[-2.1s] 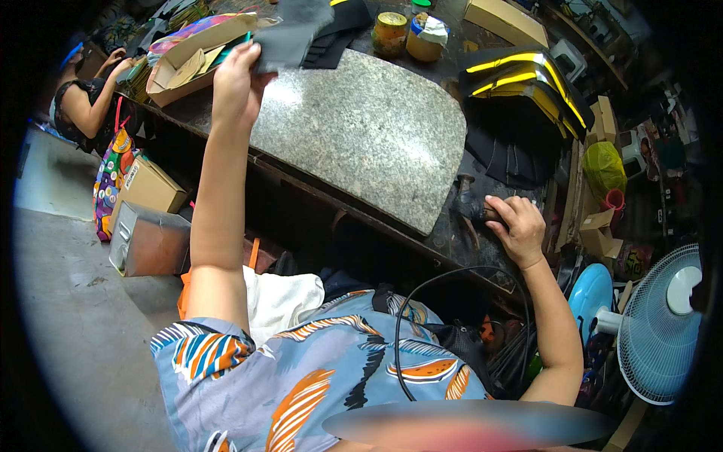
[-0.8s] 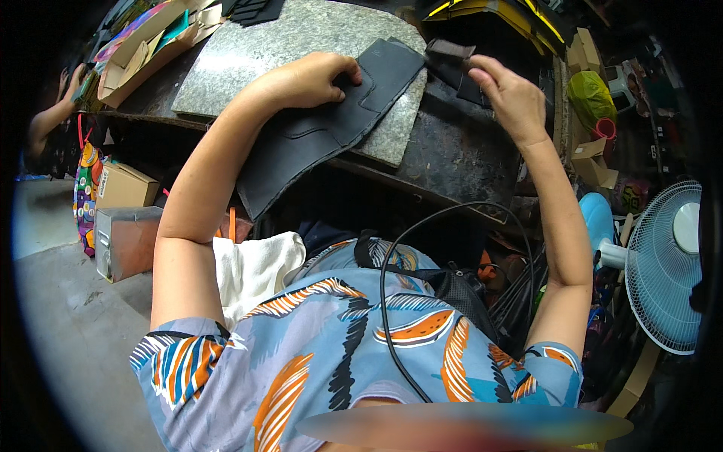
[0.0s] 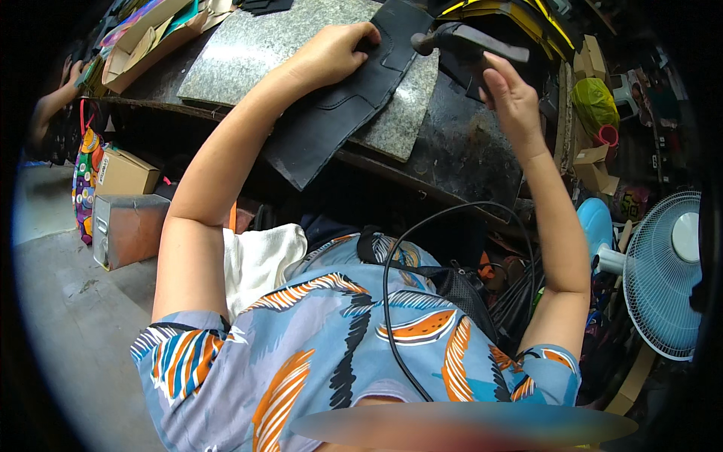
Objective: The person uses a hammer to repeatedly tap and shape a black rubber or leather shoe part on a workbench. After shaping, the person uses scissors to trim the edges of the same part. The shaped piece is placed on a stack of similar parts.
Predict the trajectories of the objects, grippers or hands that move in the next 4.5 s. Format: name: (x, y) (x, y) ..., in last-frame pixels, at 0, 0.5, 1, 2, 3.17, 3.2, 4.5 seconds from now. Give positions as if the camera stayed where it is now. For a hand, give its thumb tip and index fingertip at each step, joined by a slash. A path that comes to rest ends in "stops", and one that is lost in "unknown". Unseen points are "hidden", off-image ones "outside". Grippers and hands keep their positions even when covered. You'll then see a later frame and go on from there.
metal cobbler's hammer: (468, 49) (425, 82) (407, 85) (450, 137) (458, 132) (458, 132) (450, 35)
black shoe upper with yellow stripe: (356, 93) (378, 72) (372, 51) (495, 12) (508, 1) stops
black shoe upper with yellow stripe: outside outside outside outside outside outside (361, 102)
left hand: (364, 54)/(378, 36) (378, 32)/(390, 18) (366, 9)/outside (529, 40)/(549, 24) outside (196, 3)/outside (340, 83)/(366, 72)
right hand: (467, 78)/(463, 65) (442, 95)/(440, 85) (425, 98)/(423, 84) (471, 150)/(474, 124) (476, 148)/(478, 122) (476, 148)/(479, 122) (461, 44)/(461, 31)

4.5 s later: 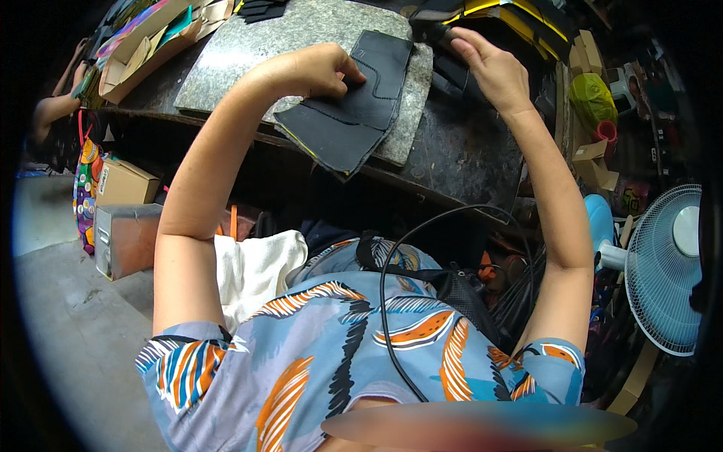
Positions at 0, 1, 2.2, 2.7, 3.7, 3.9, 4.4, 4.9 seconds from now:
metal cobbler's hammer: (443, 36) (427, 78) (447, 119) (446, 118) (453, 117) (452, 117) (452, 118) (495, 73)
black shoe upper with yellow stripe: (356, 107) (379, 81) outside outside outside stops
black shoe upper with yellow stripe: hidden hidden outside outside outside outside (339, 82) (361, 120)
left hand: (334, 89)/(360, 76) (372, 49)/(393, 26) unknown
right hand: (454, 45)/(454, 31) (451, 93)/(447, 77) (468, 136)/(462, 109) (468, 136)/(463, 108) (470, 136)/(467, 108) (469, 136)/(466, 107) (469, 135)/(466, 106) (500, 95)/(493, 81)

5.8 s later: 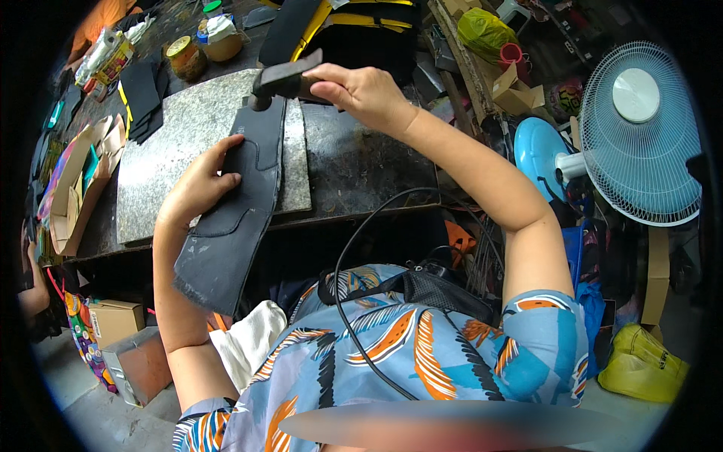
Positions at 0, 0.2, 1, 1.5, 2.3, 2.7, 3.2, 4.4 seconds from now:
metal cobbler's hammer: (289, 80) (296, 111) (307, 105) (295, 168) (338, 138) (336, 93) (329, 75) (332, 75)
black shoe upper with yellow stripe: (243, 203) (247, 188) (247, 141) (232, 127) (342, 56) (321, 21) (315, 13) (346, 17)
black shoe upper with yellow stripe: (138, 90) (138, 90) (138, 90) (138, 90) (138, 90) (138, 90) (138, 90) (183, 131)
left hand: (236, 179)/(243, 135) (240, 158)/(246, 114) (235, 98)/(237, 64) (230, 99)/(211, 64) (385, 107)/(398, 60) (371, 43)/(384, 15) (356, 40)/outside (116, 157)/(108, 131)
right hand: (314, 100)/(307, 85) (321, 113)/(319, 103) (325, 117)/(319, 106) (313, 162)/(314, 151) (355, 143)/(350, 125) (343, 101)/(353, 89) (342, 85)/(342, 77) (347, 80)/(344, 79)

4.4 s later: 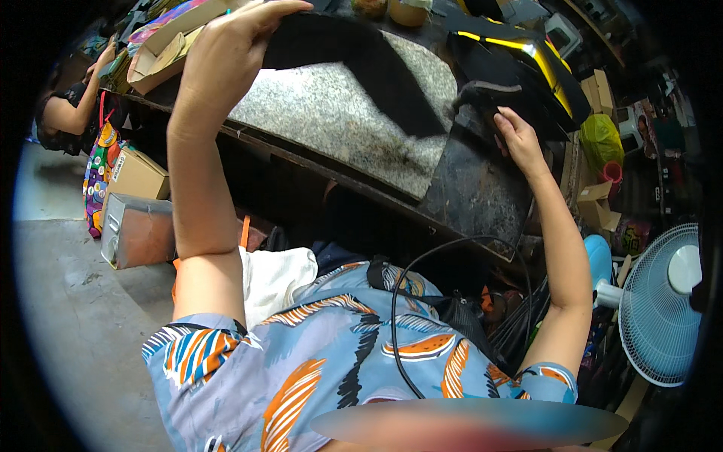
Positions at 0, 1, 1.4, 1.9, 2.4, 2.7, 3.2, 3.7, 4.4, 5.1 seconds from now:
metal cobbler's hammer: (486, 102) (450, 121) (483, 100) (474, 98) (472, 100) (458, 110) (423, 154) (468, 148) (474, 146) (475, 144)
black shoe upper with yellow stripe: (356, 56) (356, 147) (363, 143) (372, 138) (401, 116) (401, 110) (395, 96) (592, 59) (544, 79) (544, 79)
black shoe upper with yellow stripe: hidden hidden hidden hidden hidden hidden (326, 5) (326, 5) (288, 7) (186, 10)
left hand: (282, 29)/(290, 1) (390, 117)/(403, 73) (389, 119)/(401, 77) (400, 106)/(407, 66) (417, 61)/(415, 20) (415, 51)/(408, 13) (396, 42)/(377, 7) (556, 35)/(593, 37) outside outside
right hand: (496, 115)/(491, 112) (478, 139)/(477, 115) (495, 121)/(495, 101) (487, 126)/(491, 106) (473, 141)/(472, 117) (464, 146)/(466, 122) (446, 172)/(445, 151) (483, 167)/(485, 140) (490, 164)/(490, 139) (488, 164)/(489, 139)

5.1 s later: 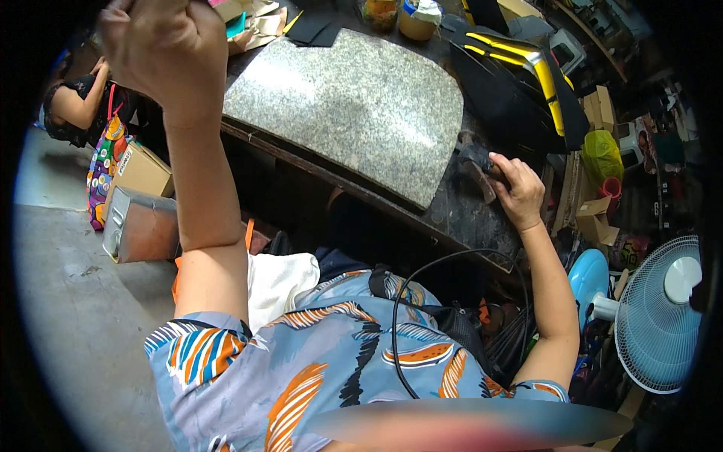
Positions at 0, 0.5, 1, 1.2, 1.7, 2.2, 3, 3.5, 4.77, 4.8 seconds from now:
metal cobbler's hammer: (479, 158) (477, 159) (457, 129) (482, 104) (449, 134) (469, 106) (468, 106) (437, 153) (473, 167) (473, 167)
black shoe upper with yellow stripe: (209, 9) (401, 126) (366, 159) (369, 158) (406, 135) (416, 119) (409, 103) (412, 94) (529, 57) (529, 57)
black shoe upper with yellow stripe: (310, 27) (310, 27) (310, 27) (310, 27) (310, 27) (310, 27) (310, 27) (310, 27) (310, 27) (333, 1)
left hand: outside (425, 84)/(432, 41) (392, 122)/(400, 94) (394, 123)/(394, 102) (421, 89)/(429, 60) (431, 70)/(444, 44) (419, 48)/(418, 18) (415, 47)/(406, 19) (337, 6)/outside (330, 12)/(317, 4)
right hand: (491, 178)/(493, 153) (492, 177)/(492, 152) (468, 154)/(470, 133) (491, 129)/(495, 109) (465, 149)/(463, 128) (482, 131)/(484, 111) (465, 146)/(464, 124) (459, 175)/(458, 154) (488, 186)/(489, 158) (488, 187)/(489, 159)

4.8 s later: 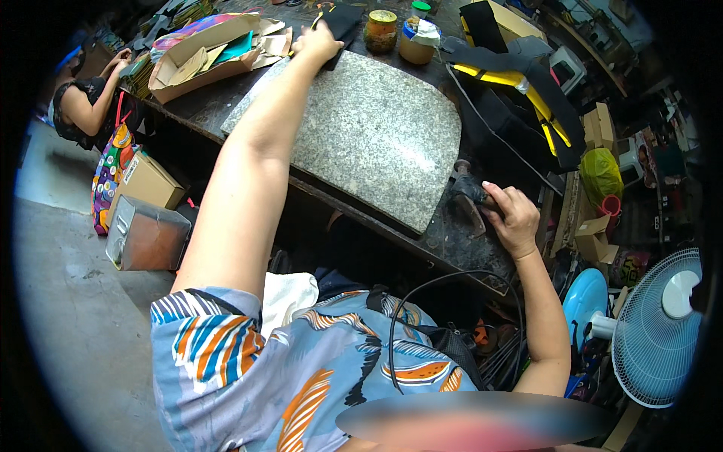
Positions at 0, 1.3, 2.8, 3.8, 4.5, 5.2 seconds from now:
metal cobbler's hammer: (470, 191) (504, 138) (456, 169) (469, 164) (463, 195) (466, 193)
black shoe upper with yellow stripe: (337, 25) (390, 184) (406, 181) (422, 127) (550, 43) (528, 79)
left hand: (335, 34)/(323, 25) (420, 128)/(421, 86) (428, 112)/(439, 87) (421, 89)/(431, 67) (533, 40)/(543, 16) (423, 33)/(414, 13)
right hand: (485, 210)/(486, 183) (510, 159)/(511, 143) (467, 191)/(472, 171) (469, 194)/(471, 173) (477, 207)/(479, 181) (481, 204)/(480, 179)

